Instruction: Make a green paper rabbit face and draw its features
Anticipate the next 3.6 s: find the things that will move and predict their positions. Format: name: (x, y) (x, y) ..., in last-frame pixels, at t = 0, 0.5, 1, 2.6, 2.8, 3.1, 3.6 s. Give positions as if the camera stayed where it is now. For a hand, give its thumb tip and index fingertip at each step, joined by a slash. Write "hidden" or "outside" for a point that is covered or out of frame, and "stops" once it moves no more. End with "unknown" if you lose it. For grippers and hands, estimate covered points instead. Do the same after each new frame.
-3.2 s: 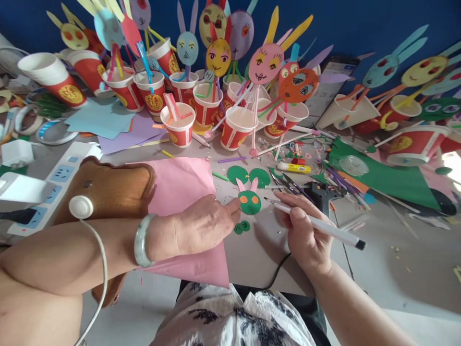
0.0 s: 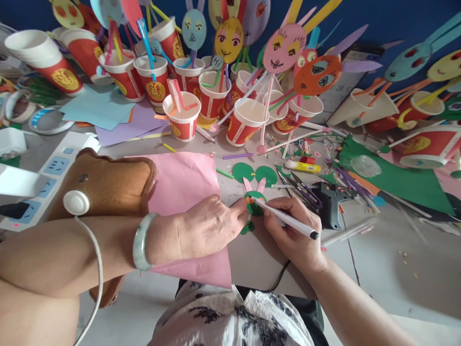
white marker pen with black end: (285, 217) (284, 216) (287, 217) (300, 218) stops
right hand: (265, 207)/(267, 207) (265, 207)/(267, 206) (267, 207)/(269, 206) (277, 206)/(280, 208) stops

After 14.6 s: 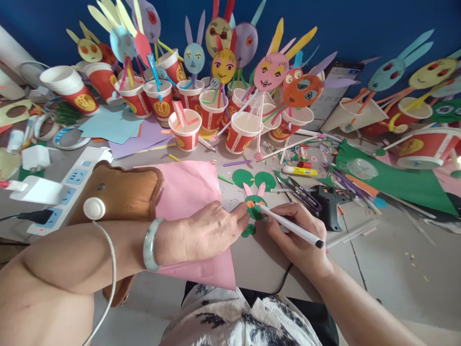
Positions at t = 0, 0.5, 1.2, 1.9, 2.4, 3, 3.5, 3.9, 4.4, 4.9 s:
left hand: (228, 221)/(245, 214) (219, 225)/(249, 218) stops

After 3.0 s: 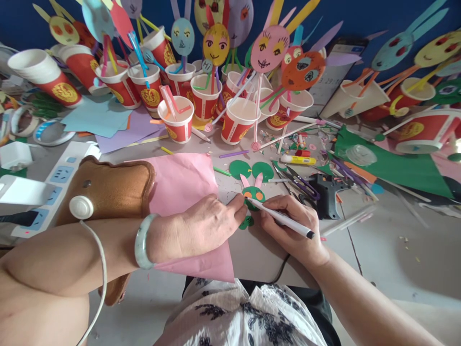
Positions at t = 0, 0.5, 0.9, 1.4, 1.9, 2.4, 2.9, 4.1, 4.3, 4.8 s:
white marker pen with black end: (281, 217) (281, 216) (284, 216) (283, 216) (283, 215) (286, 217) (301, 214) stops
right hand: (264, 211)/(265, 210) (265, 209)/(266, 210) (268, 208)/(269, 210) (267, 208)/(268, 210) (268, 208)/(270, 210) (270, 211)/(271, 211) (282, 206)/(285, 209) stops

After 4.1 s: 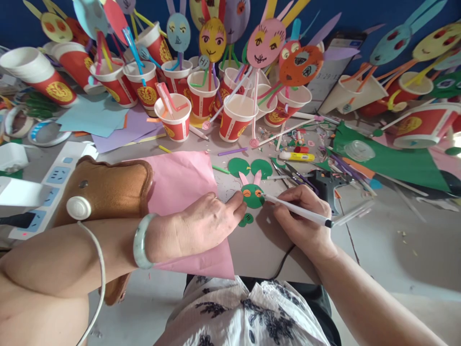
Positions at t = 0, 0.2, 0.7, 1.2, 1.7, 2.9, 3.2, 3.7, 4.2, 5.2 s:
white marker pen with black end: (296, 210) (299, 210) (297, 210) (300, 210) (307, 214) (284, 213) (283, 213) (284, 214) (285, 212) (298, 209)
right hand: (279, 204)/(283, 206) (280, 203)/(284, 206) (280, 204)/(282, 206) (280, 203)/(285, 207) (281, 202)/(287, 203) (266, 205)/(268, 208) (264, 204)/(267, 207) (266, 207)/(267, 210) (266, 205)/(269, 208) (277, 200)/(281, 205)

